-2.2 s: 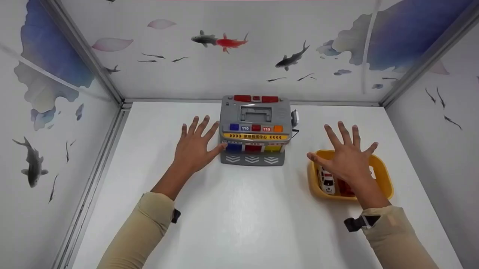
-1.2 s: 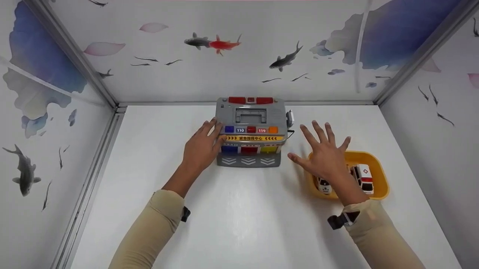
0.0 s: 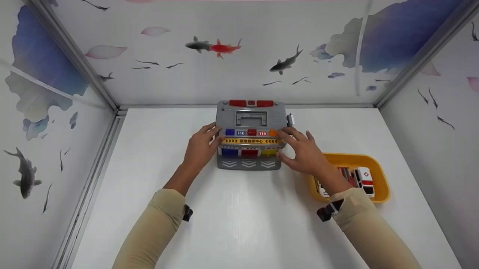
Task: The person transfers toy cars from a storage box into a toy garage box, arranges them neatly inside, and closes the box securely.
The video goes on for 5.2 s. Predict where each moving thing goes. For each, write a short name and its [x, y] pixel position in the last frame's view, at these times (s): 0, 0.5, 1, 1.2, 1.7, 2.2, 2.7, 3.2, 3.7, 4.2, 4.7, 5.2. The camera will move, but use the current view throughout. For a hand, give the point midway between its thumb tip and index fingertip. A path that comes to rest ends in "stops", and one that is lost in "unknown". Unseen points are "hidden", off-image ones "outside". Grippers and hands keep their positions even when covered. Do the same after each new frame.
white toy ambulance: [364, 181] [364, 181] [364, 181] [364, 181] [364, 181] [364, 181] [364, 181] [364, 183] [364, 185] [363, 183] [363, 181] [359, 170]
right hand: [279, 144] [280, 144] [282, 145] [283, 145] [278, 147] [283, 151] [311, 159] [344, 170] [359, 184] [358, 184] [357, 181] [354, 171]

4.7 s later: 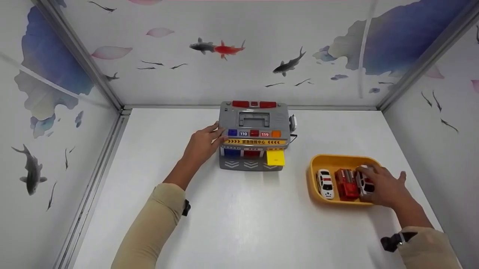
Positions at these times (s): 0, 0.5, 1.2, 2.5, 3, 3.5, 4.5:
white toy ambulance: [365, 182] [362, 172] [321, 172] [286, 183] [275, 181] [272, 175] [270, 169]
right hand: [360, 183] [356, 173] [317, 170] [283, 181] [272, 180] [273, 179] [273, 171]

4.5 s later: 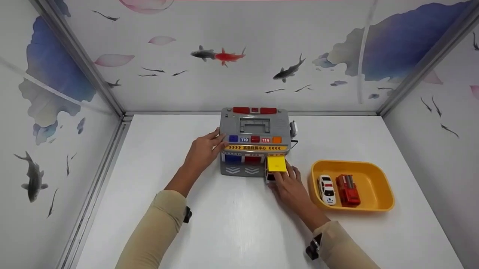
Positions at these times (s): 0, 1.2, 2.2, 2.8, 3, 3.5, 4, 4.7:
right hand: [274, 177] [278, 176] [273, 178] [275, 171] [274, 173] [287, 178] [285, 161] [274, 159]

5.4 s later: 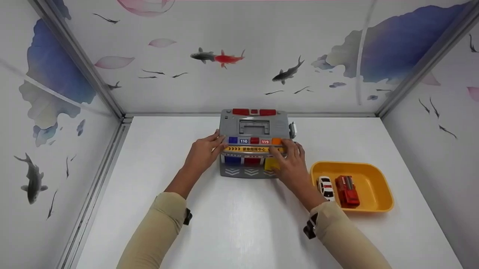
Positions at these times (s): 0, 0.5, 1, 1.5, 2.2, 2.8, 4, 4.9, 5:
right hand: [274, 159] [275, 156] [275, 154] [275, 153] [275, 154] [276, 159] [251, 159] [251, 162] [254, 162]

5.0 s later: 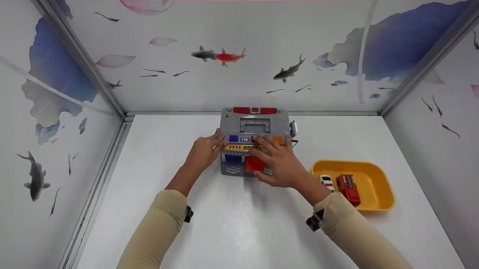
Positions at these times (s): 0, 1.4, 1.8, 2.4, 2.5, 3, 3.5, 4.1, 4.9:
red toy fire truck: [348, 190] [348, 190] [348, 190] [347, 189] [347, 189] [348, 184] [337, 179] [315, 178] [292, 180]
right hand: [255, 161] [328, 181] [340, 188] [342, 192] [342, 191] [341, 186] [330, 181] [309, 180] [287, 183]

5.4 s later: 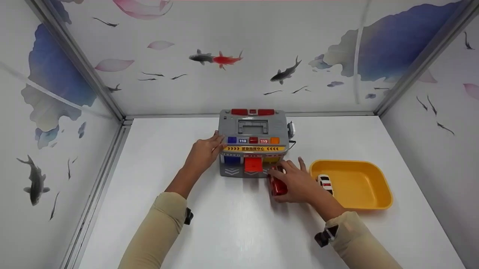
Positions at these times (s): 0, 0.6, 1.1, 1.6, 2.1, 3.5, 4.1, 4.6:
red toy fire truck: [278, 183] [266, 186] [256, 188] [253, 187] [252, 182] [250, 177] [250, 175] hidden
right hand: [274, 185] [260, 187] [251, 187] [250, 187] [251, 186] [255, 177] [257, 177] [255, 181]

